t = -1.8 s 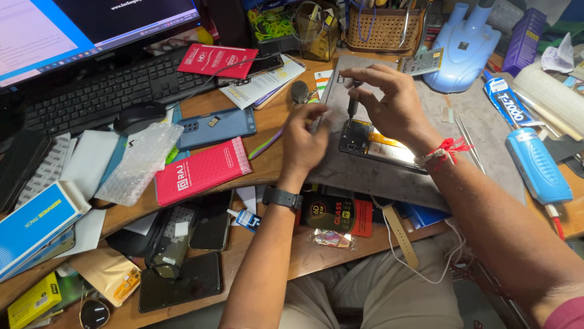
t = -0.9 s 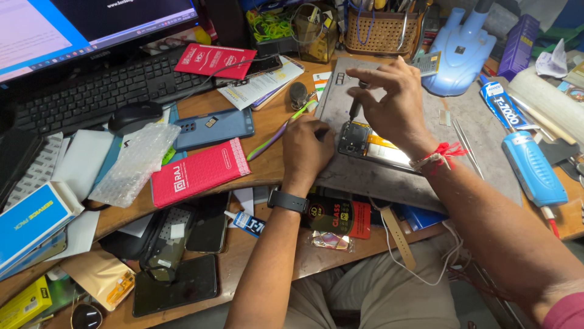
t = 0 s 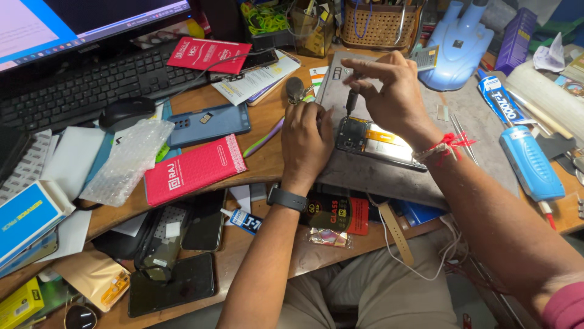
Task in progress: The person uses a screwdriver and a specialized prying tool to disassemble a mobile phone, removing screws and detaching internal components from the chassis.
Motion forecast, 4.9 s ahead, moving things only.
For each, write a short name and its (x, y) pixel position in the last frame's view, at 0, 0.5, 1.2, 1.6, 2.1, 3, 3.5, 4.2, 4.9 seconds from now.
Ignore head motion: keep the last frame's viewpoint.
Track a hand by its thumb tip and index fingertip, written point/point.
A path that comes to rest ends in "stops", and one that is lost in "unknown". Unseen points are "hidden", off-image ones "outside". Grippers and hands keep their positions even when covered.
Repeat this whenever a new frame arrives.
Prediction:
grey precision screwdriver: (352, 99) (418, 73) (481, 103) (459, 109) (464, 98) (453, 105) (444, 113) stops
left hand: (330, 110)/(322, 115) (387, 122)/(379, 124) (449, 129)/(435, 134) (440, 129)/(430, 129) (439, 126)/(425, 128) (439, 125)/(421, 129) (434, 131)/(423, 132) (445, 152)/(429, 134) (330, 129)/(325, 131)
right hand: (348, 86)/(343, 65) (427, 53)/(429, 30) (500, 81)/(503, 59) (475, 98)/(460, 81) (478, 82)/(477, 65) (467, 91)/(458, 76) (451, 102)/(443, 88) (441, 113)/(441, 95) (445, 110)/(443, 83)

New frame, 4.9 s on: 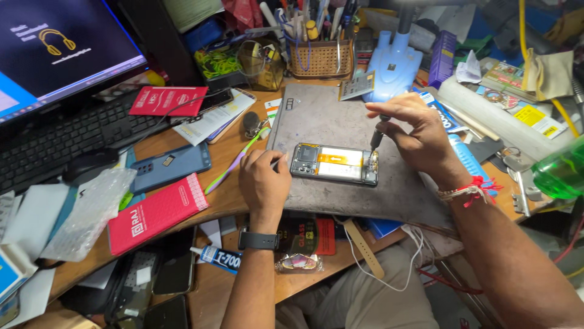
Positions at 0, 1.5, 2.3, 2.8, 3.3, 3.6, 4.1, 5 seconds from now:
grey precision screwdriver: (378, 136) (377, 136) (372, 141) (369, 145) (369, 158) (367, 161) (366, 163) (371, 160)
left hand: (285, 157)/(281, 159) (357, 163)/(350, 163) (362, 162)/(353, 166) (359, 162)/(353, 166) (374, 196)/(361, 179) (373, 196)/(360, 178) stops
right hand: (379, 130)/(371, 107) (378, 128)/(368, 107) (379, 129)/(375, 115) (380, 137)/(372, 126) (372, 149)/(364, 138) (369, 154)/(362, 143) (364, 158)/(359, 141) (370, 150)/(361, 133)

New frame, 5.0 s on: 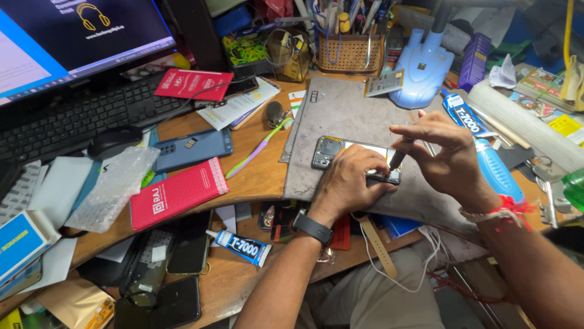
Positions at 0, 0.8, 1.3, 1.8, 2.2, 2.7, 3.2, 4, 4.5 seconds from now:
grey precision screwdriver: (399, 156) (400, 161) (401, 159) (402, 161) (401, 161) (400, 164) (402, 162) (371, 97) (376, 121)
left hand: (392, 192)/(384, 177) (394, 192)/(386, 175) (393, 189)/(386, 174) (394, 192)/(386, 175) (394, 191)/(385, 175) (396, 192)/(388, 175) (396, 193)/(388, 175) (396, 181)/(384, 167) (373, 150)/(360, 162)
right hand: (399, 146)/(392, 128) (397, 152)/(398, 133) (405, 146)/(405, 131) (406, 149)/(404, 135) (401, 155)/(404, 135) (397, 157)/(397, 134) (400, 155)/(402, 133) (379, 109)/(361, 87) (485, 165)/(505, 148)

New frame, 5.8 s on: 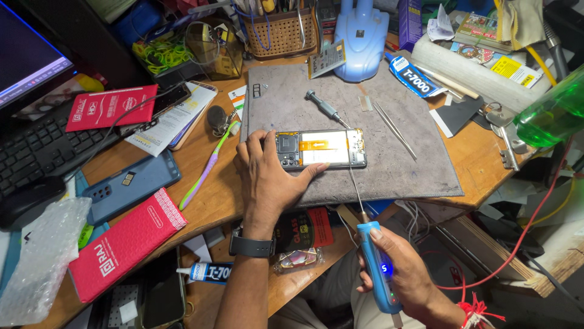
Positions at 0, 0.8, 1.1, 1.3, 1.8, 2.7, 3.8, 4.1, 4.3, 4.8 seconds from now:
blue electric glue remover tool: (379, 267) (391, 239) (386, 239) (386, 240) (381, 245) (355, 228) (453, 222) (449, 221) (452, 217) (471, 211)
left hand: (325, 166)/(272, 133) (325, 169)/(272, 125) (325, 169)/(271, 126) (325, 169)/(271, 126) (324, 170)/(269, 127) (306, 174)/(272, 132) stops
right hand: (377, 231)/(362, 246) (388, 198)/(361, 210) (383, 200)/(357, 209) (382, 198)/(356, 210) (379, 196)/(355, 205) (341, 186)/(346, 186) (404, 179)/(416, 183) (397, 181)/(411, 181) (402, 180)/(416, 180) (420, 180)/(436, 182)

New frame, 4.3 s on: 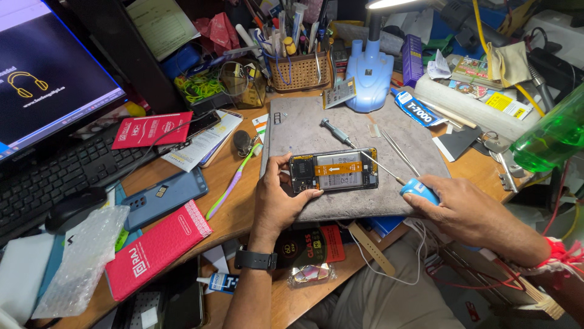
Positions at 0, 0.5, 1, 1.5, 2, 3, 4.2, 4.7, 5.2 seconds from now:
blue electric glue remover tool: (435, 205) (450, 205) (449, 205) (447, 205) (441, 208) (420, 189) (396, 179) (393, 176) (392, 175)
left hand: (320, 193)/(289, 158) (320, 193)/(291, 158) (320, 192)/(290, 158) (320, 192)/(291, 158) (318, 193)/(291, 156) (363, 186)/(349, 160) (355, 181)/(336, 161) (354, 184)/(335, 160) (352, 185)/(336, 160)
right hand: (405, 196)/(418, 198) (421, 197)/(436, 200) (421, 197)/(434, 199) (419, 199)/(433, 200) (415, 201)/(424, 201) (398, 188)/(411, 186) (375, 183)/(387, 174) (374, 180)/(386, 169) (376, 180)/(388, 169)

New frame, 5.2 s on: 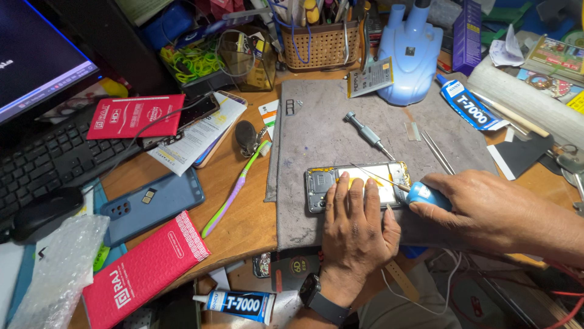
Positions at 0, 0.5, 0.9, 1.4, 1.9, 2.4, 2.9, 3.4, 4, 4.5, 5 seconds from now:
opened phone with exposed battery: (357, 186) (357, 186) (356, 186) (357, 188) (361, 190) (369, 195) (366, 236) (366, 236) (366, 236) (370, 227) (368, 244)
blue electric glue remover tool: (438, 201) (435, 198) (419, 200) (410, 208) (469, 206) (487, 194) outside outside (490, 323) outside outside
left hand: (388, 213)/(368, 179) (390, 213)/(368, 180) (390, 213)/(369, 180) (389, 214)/(372, 185) (390, 216)/(371, 180) (401, 217)/(376, 181) outside outside (353, 312)/(318, 300) (342, 236)/(305, 186) (345, 269)/(309, 210)
right hand: (419, 209)/(431, 189) (414, 208)/(430, 183) (399, 206)/(415, 184) (392, 212)/(412, 194) (447, 210)/(467, 197) (468, 196)/(474, 194) outside/(420, 313) outside (484, 311)/(463, 289) outside/(430, 308) (401, 328)/(394, 318)

